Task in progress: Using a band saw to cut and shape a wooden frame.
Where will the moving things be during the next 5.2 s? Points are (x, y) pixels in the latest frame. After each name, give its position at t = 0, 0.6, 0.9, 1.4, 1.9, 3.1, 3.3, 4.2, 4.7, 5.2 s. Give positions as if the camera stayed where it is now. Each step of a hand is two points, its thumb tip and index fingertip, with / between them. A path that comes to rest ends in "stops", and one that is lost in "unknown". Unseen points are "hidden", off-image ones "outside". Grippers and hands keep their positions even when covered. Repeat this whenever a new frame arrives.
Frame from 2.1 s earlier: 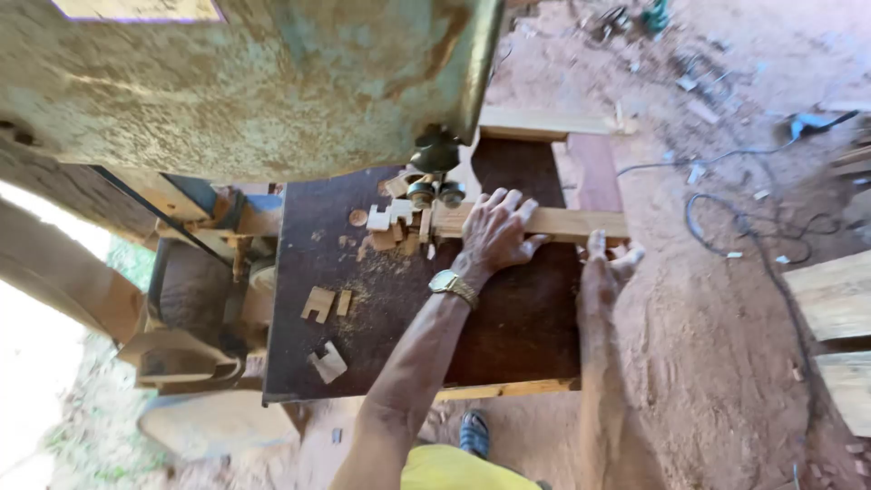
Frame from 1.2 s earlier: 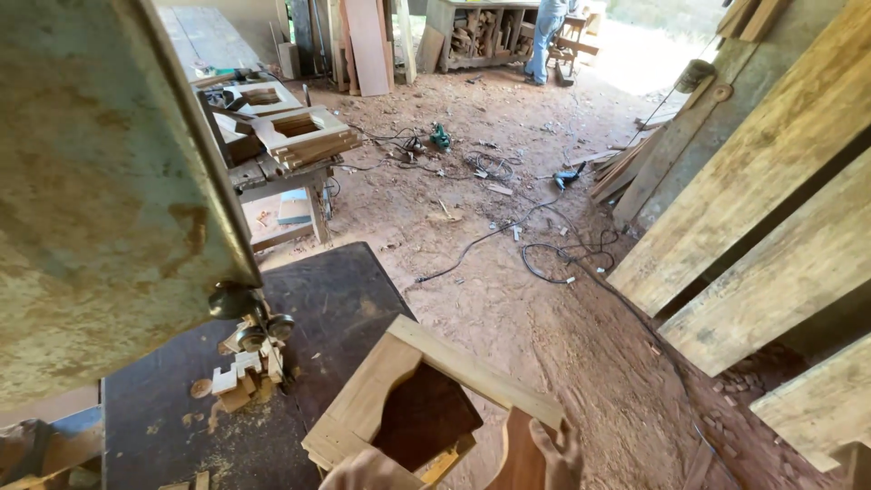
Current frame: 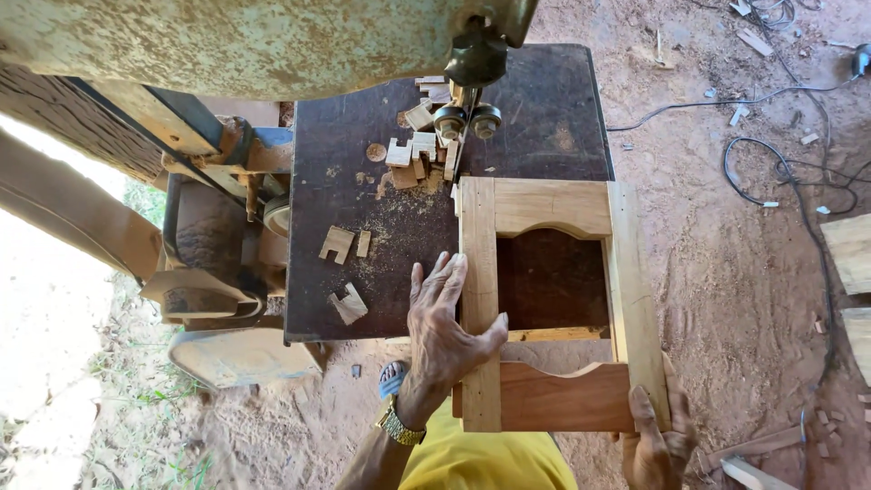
pale wooden frame with a reddish rail: (558, 305) (555, 300) (552, 301) (552, 298) (554, 298) (552, 288) (549, 287) (548, 281) (549, 275) (550, 270)
left hand: (496, 318)/(461, 257) (495, 312)/(459, 256) (493, 312)/(458, 256) (491, 311)/(456, 256) (493, 310)/(460, 256) (492, 302)/(457, 251) (493, 301)/(456, 249) (491, 293)/(454, 245) (490, 288)/(448, 260) (511, 303)/(478, 306)
right hand: (638, 399)/(659, 358) (637, 391)/(659, 352) (635, 394)/(657, 354) (635, 390)/(655, 351) (639, 389)/(659, 350) (635, 374)/(657, 339) (634, 373)/(656, 338) (633, 363)/(649, 330) (633, 354)/(650, 324) (636, 341)/(650, 326)

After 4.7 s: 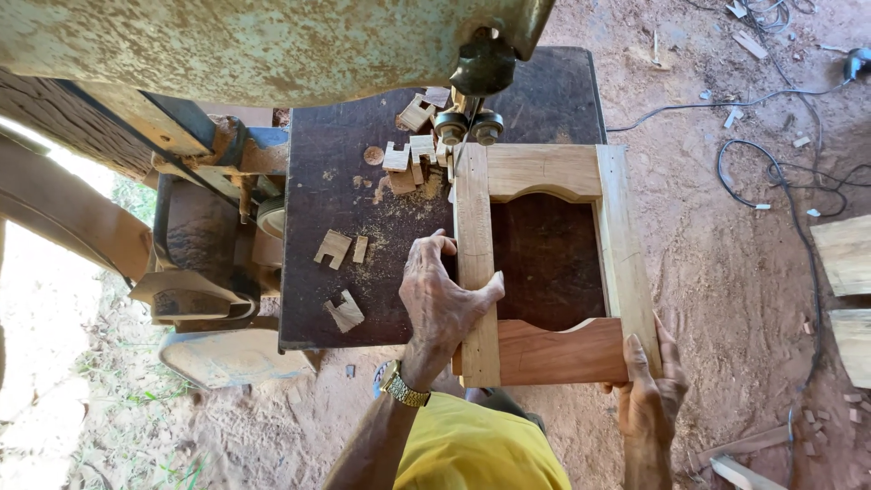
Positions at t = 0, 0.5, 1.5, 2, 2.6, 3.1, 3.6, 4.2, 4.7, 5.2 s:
pale wooden frame with a reddish rail: (553, 263) (552, 259) (543, 157) (543, 138) (543, 128) (545, 124) (545, 122) (543, 120) stops
left hand: (493, 274)/(452, 245) (516, 289)/(481, 292) (581, 257)/(569, 204) (591, 229)/(567, 178) (592, 216)/(568, 167) (593, 214)/(571, 162) (591, 212)/(571, 161) (591, 210)/(569, 158) stops
right hand: (633, 343)/(651, 315) (637, 331)/(651, 317) (614, 218)/(635, 208) (619, 206)/(633, 200) (614, 207)/(631, 191) (615, 209)/(634, 191) (614, 207)/(635, 191) (614, 206)/(634, 189) (615, 202)/(634, 185) (614, 199)/(632, 180)

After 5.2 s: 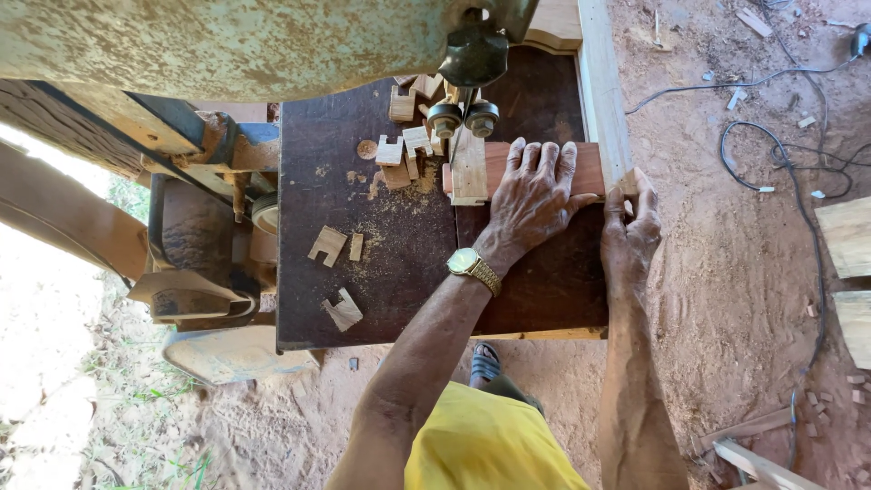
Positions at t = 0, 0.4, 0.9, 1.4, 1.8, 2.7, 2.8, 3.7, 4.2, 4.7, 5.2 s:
pale wooden frame with a reddish rail: (539, 98) (539, 94) (538, 91) (536, 89) (535, 89) (511, 73) (507, 64) (554, 110) (551, 126) (611, 108) (644, 6)
left hand: (591, 196)/(567, 140) (592, 193)/(566, 139) (591, 189)/(565, 135) (588, 185)/(563, 131) (589, 183)/(563, 130) (614, 190)/(579, 101) (620, 188)/(579, 95) (635, 254)/(544, 215) (565, 217)/(545, 207) unknown
right hand: (618, 190)/(638, 169) (616, 188)/(636, 167) (616, 184)/(635, 165) (615, 179)/(634, 161) (614, 177)/(634, 158) (629, 154)/(620, 155) (625, 150)/(615, 151) (661, 130)/(642, 124) (646, 131)/(629, 125) (686, 83)/(668, 87) outside

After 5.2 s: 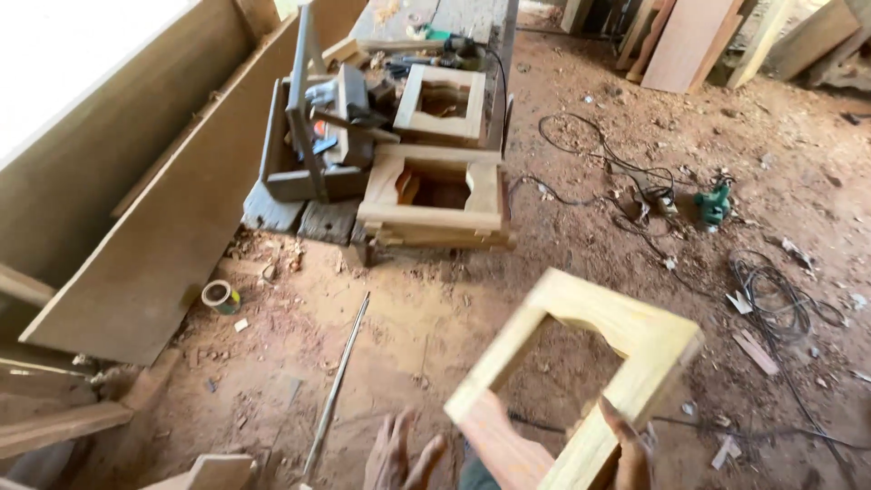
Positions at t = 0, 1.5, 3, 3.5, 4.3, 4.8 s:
pale wooden frame with a reddish rail: (572, 388) (440, 148) stops
light brown wooden frame with curved rails: (433, 186) (436, 246) hidden hidden outside hidden
left hand: (441, 452)/(424, 422) (438, 317)/(436, 297) unknown
right hand: (602, 408)/(598, 400) (479, 338)/(515, 318) unknown

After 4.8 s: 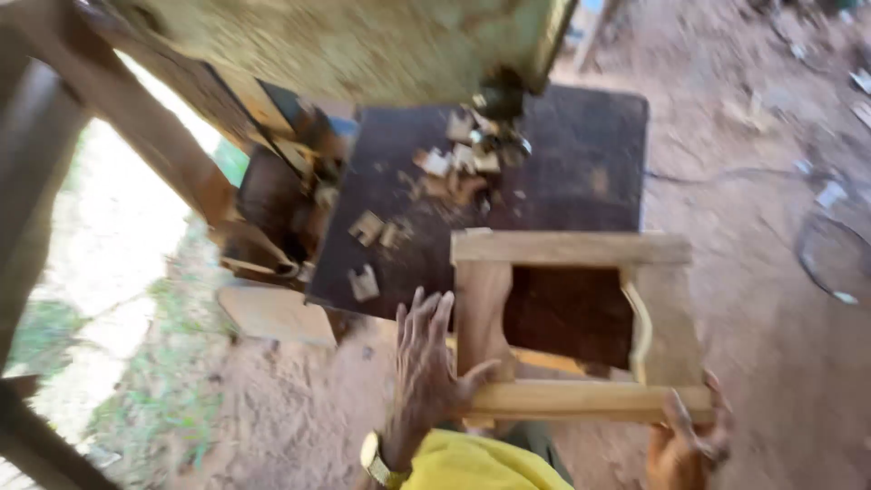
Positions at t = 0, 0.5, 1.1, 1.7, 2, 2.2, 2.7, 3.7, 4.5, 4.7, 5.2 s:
light brown wooden frame with curved rails: (574, 324) (589, 293) (586, 285) (598, 303) (597, 302) (598, 301) (597, 301) (590, 301) (596, 298) (594, 297) (591, 293)
left hand: (501, 379)/(453, 313) (526, 331)/(487, 262) (501, 306)/(479, 268) (509, 309)/(492, 260) (508, 310)/(489, 262) (508, 308)/(490, 261) (508, 309)/(489, 263) (504, 307)/(488, 263) (520, 396)/(499, 292) (519, 384)/(501, 291) (518, 378)/(498, 286)
right hand: (676, 423)/(697, 392) (667, 368)/(720, 378) (671, 362)/(733, 379) (671, 389)/(715, 399) (670, 394)/(715, 403) (669, 396)/(716, 401) (670, 398)/(718, 398) (669, 395)/(716, 395) (674, 391)/(721, 392) (672, 390)/(717, 391) (682, 392)/(718, 395)

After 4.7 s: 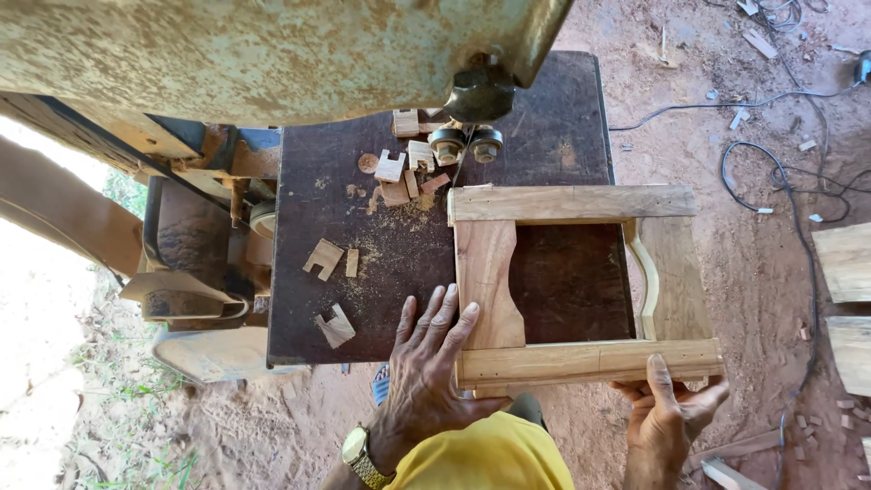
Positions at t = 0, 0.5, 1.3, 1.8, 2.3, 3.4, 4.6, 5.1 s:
light brown wooden frame with curved rails: (577, 284) (573, 280) (576, 281) (574, 278) (575, 276) (575, 271) (574, 266) (575, 263)
left hand: (511, 398)/(478, 304) (509, 394)/(474, 301) (505, 391)/(473, 300) (508, 389)/(472, 296) (508, 390)/(473, 295) (509, 387)/(475, 289) (502, 383)/(475, 284) (503, 378)/(474, 282)
right hand: (662, 365)/(703, 355) (671, 364)/(703, 357) (670, 366)/(710, 356) (669, 361)/(708, 355) (666, 361)/(704, 356) (670, 354)/(707, 349) (670, 347)/(704, 342) (670, 345)/(704, 339)

